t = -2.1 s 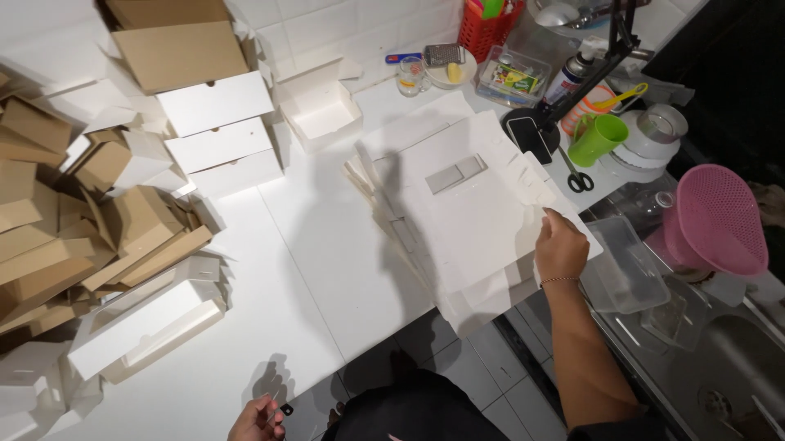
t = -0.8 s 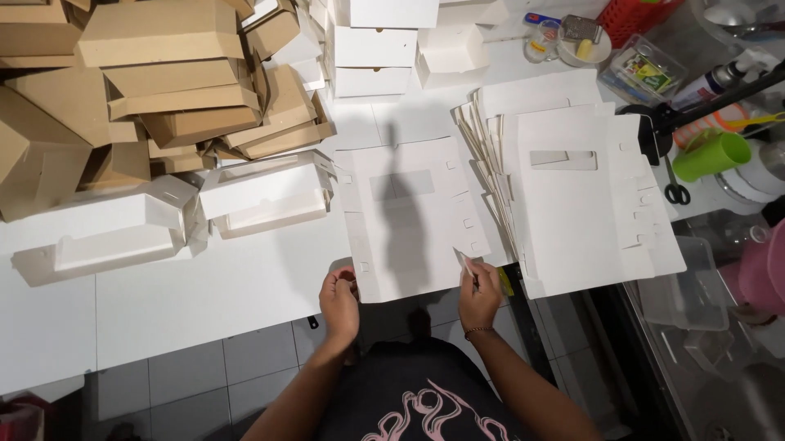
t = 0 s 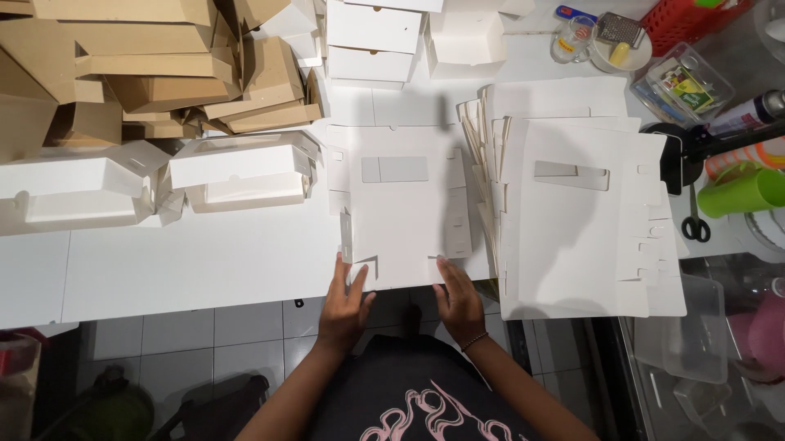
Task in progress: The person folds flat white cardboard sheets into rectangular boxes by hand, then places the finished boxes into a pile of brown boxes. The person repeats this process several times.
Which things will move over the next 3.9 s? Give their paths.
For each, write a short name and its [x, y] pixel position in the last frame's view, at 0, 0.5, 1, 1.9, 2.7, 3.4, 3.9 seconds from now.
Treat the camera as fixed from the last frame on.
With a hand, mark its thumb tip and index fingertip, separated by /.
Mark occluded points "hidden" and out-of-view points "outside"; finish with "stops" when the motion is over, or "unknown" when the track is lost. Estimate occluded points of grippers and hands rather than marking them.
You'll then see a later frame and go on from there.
white cardboard box sheet with window: [399, 206] [391, 221] [389, 222] [385, 234] [376, 257] [378, 246] [379, 244]
left hand: [374, 292]/[365, 267] [345, 277]/[321, 275] [343, 269]/[344, 283] [334, 273]/[338, 295] [329, 252]/[331, 267] [342, 253]/[325, 269] [337, 252]/[324, 251]
right hand: [433, 284]/[437, 261] [446, 277]/[447, 277] [444, 264]/[447, 267] [439, 283]/[434, 261] [452, 263]/[427, 269] [427, 249]/[430, 271] [425, 249]/[422, 255]

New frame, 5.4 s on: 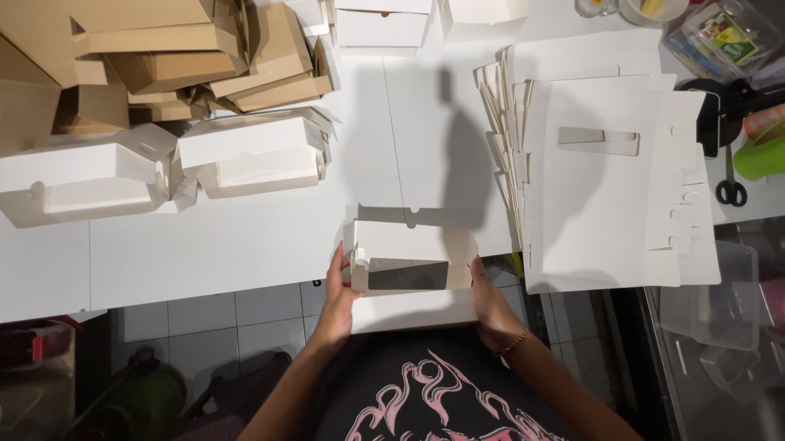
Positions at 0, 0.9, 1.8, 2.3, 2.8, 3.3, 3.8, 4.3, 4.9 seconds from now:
white cardboard box sheet with window: [411, 276] [411, 291] [407, 289] [407, 293] [414, 282] [412, 308] [394, 281] [394, 289] [392, 288]
left hand: [361, 295]/[342, 245] [357, 309]/[363, 266] [347, 270]/[328, 244] [336, 265]/[369, 276] [361, 265]/[355, 238] [356, 300]/[345, 260] [339, 286]/[324, 255] [335, 286]/[324, 252] [296, 281]/[320, 249]
right hand: [474, 258]/[464, 262] [467, 255]/[457, 251] [455, 269]/[442, 245] [457, 268]/[445, 266] [463, 229]/[447, 243] [465, 304]/[458, 272] [459, 292]/[452, 269] [457, 315]/[444, 276] [488, 266]/[443, 266]

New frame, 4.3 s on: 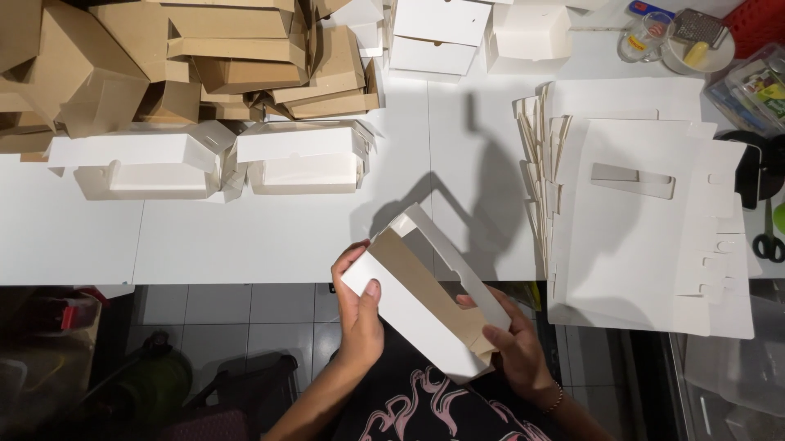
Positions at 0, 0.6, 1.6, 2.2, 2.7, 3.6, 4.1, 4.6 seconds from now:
white cardboard box sheet with window: [424, 294] [421, 293] [431, 324] [452, 302] [461, 291] [413, 323] [345, 333] [315, 311]
left hand: [372, 282]/[362, 250] [332, 275]/[356, 248] [364, 282]/[378, 271] [477, 355]/[448, 285] [499, 335]/[459, 284] [412, 345]/[427, 297] [286, 280]/[301, 261] [249, 286]/[272, 270]
right hand: [483, 328]/[472, 290] [518, 284]/[472, 279] [474, 338]/[454, 303] [505, 309]/[478, 282] [516, 312]/[465, 283] [413, 360]/[410, 332] [357, 361]/[364, 350] [339, 341]/[335, 316]

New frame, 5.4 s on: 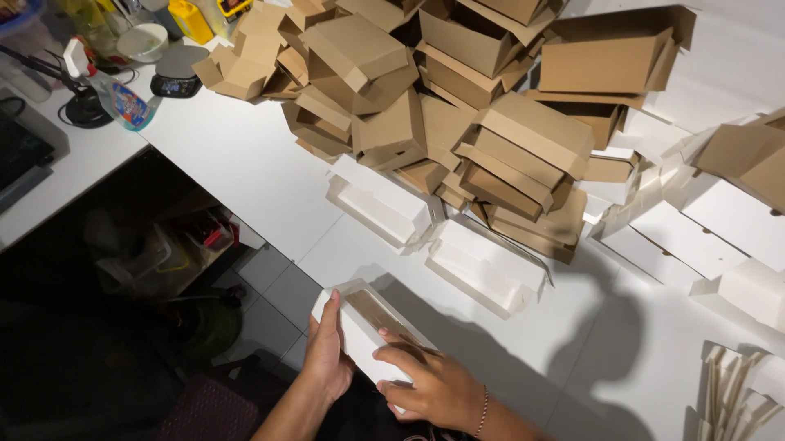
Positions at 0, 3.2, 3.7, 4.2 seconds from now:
right hand: [383, 385]/[398, 388] outside outside outside

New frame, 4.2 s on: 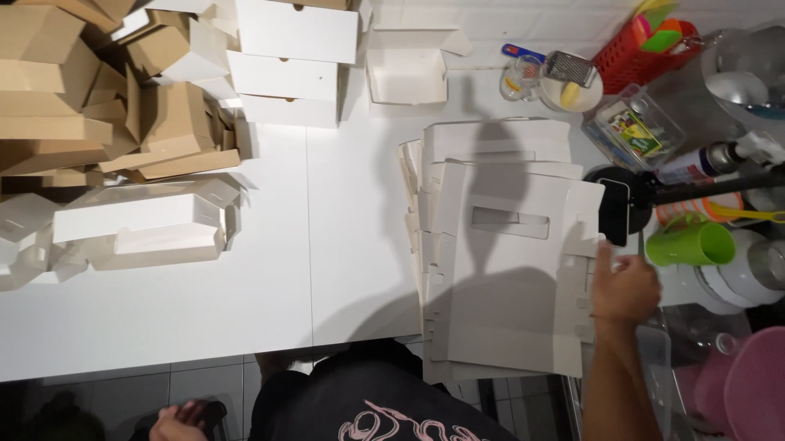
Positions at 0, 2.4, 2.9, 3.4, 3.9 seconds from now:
white cardboard box sheet with window: [515, 263] [500, 292] [490, 310] [496, 291] [507, 282]
right hand: [605, 242]/[616, 264] [622, 322]/[642, 317] [566, 343]/[624, 326] [468, 383]/[475, 338] [492, 366]/[482, 340]

